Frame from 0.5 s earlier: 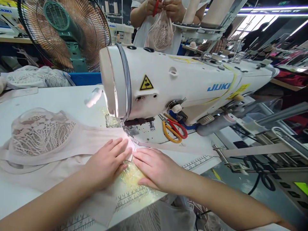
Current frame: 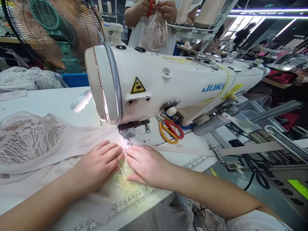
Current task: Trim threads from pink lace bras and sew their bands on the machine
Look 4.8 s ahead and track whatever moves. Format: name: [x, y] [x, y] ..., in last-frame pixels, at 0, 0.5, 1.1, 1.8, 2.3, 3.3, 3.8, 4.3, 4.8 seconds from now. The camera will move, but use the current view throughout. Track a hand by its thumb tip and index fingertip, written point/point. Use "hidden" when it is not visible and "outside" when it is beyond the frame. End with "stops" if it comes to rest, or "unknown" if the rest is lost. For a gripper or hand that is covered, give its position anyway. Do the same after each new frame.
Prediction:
pink lace bra: [46, 153] [50, 148] [50, 147] [58, 154] hidden [58, 188] [35, 184] [39, 179] [45, 172]
left hand: [119, 165]/[126, 157] [114, 157]/[121, 151] [111, 154]/[119, 146] [36, 163]/[49, 148] unknown
right hand: [126, 182]/[126, 158] [127, 181]/[128, 166] [128, 178]/[130, 168] [115, 197]/[112, 191] [147, 206]/[147, 215] [106, 179]/[101, 165] [119, 172]/[115, 169] [128, 185]/[123, 168] [129, 184]/[124, 168]

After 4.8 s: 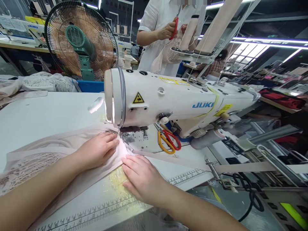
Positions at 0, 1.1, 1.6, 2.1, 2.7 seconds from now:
pink lace bra: [58, 157] [58, 155] [56, 148] [56, 142] [68, 126]
left hand: [115, 148]/[120, 143] [112, 160]/[122, 155] [108, 145]/[118, 143] [64, 176]/[62, 159] outside
right hand: [124, 183]/[121, 169] [123, 180]/[122, 160] [123, 180]/[122, 161] [125, 187]/[122, 172] outside

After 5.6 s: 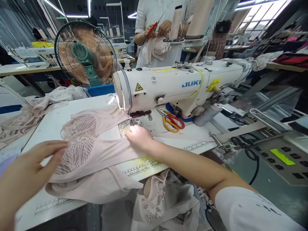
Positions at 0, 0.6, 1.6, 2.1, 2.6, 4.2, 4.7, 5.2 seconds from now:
pink lace bra: [87, 160] [85, 151] [86, 142] [89, 140] [88, 138] [85, 174] [102, 159] [96, 155]
left hand: [66, 154]/[72, 147] [131, 143]/[130, 132] [133, 137]/[131, 141] [127, 142]/[135, 138] [123, 137]/[132, 133] unknown
right hand: [131, 136]/[129, 139] [146, 158]/[140, 152] [141, 154]/[137, 149] [137, 153]/[134, 147] [138, 153]/[134, 147] [143, 149]/[150, 153] [126, 156]/[127, 144] [125, 158]/[124, 145]

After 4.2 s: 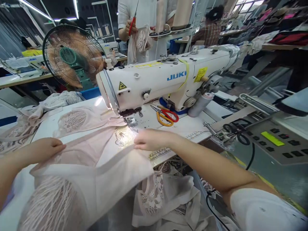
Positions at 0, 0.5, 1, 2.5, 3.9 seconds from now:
pink lace bra: [79, 176] [99, 160] [92, 157] [90, 152] [90, 147]
right hand: [137, 146]/[144, 149] [122, 155]/[122, 144] [121, 157]/[119, 145] [134, 160]/[131, 145] [132, 154]/[129, 138]

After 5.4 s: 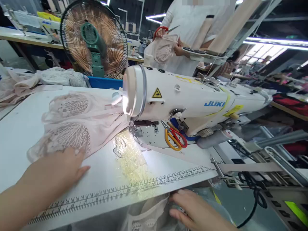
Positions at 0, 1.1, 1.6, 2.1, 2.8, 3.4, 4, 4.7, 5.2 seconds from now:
pink lace bra: [75, 137] [80, 112] stops
pink lace bra: [147, 217] outside [53, 196] [61, 158] [61, 149] [64, 144] [71, 140] [69, 139] [69, 137]
left hand: [83, 164]/[81, 162] outside unknown
right hand: [174, 211]/[172, 210] outside [136, 229]/[133, 201] [128, 145]/[124, 146] [139, 174]/[135, 167] [137, 174]/[134, 165] [131, 168]/[130, 158] [139, 160]/[136, 159] [140, 159]/[136, 157]

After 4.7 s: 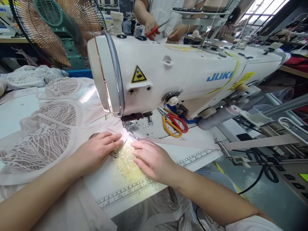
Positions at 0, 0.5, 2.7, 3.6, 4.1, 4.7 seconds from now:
pink lace bra: [48, 153] [48, 150] [52, 177] [49, 170] [51, 165] [52, 164]
left hand: [110, 147]/[124, 142] [109, 144]/[123, 140] [103, 130]/[106, 127] [118, 155]/[122, 139] [120, 146]/[120, 139] [123, 145]/[123, 134]
right hand: [135, 159]/[132, 158] [136, 157]/[132, 156] [124, 166]/[125, 162] [122, 171]/[117, 154] [133, 179]/[127, 157] [133, 177]/[129, 154]

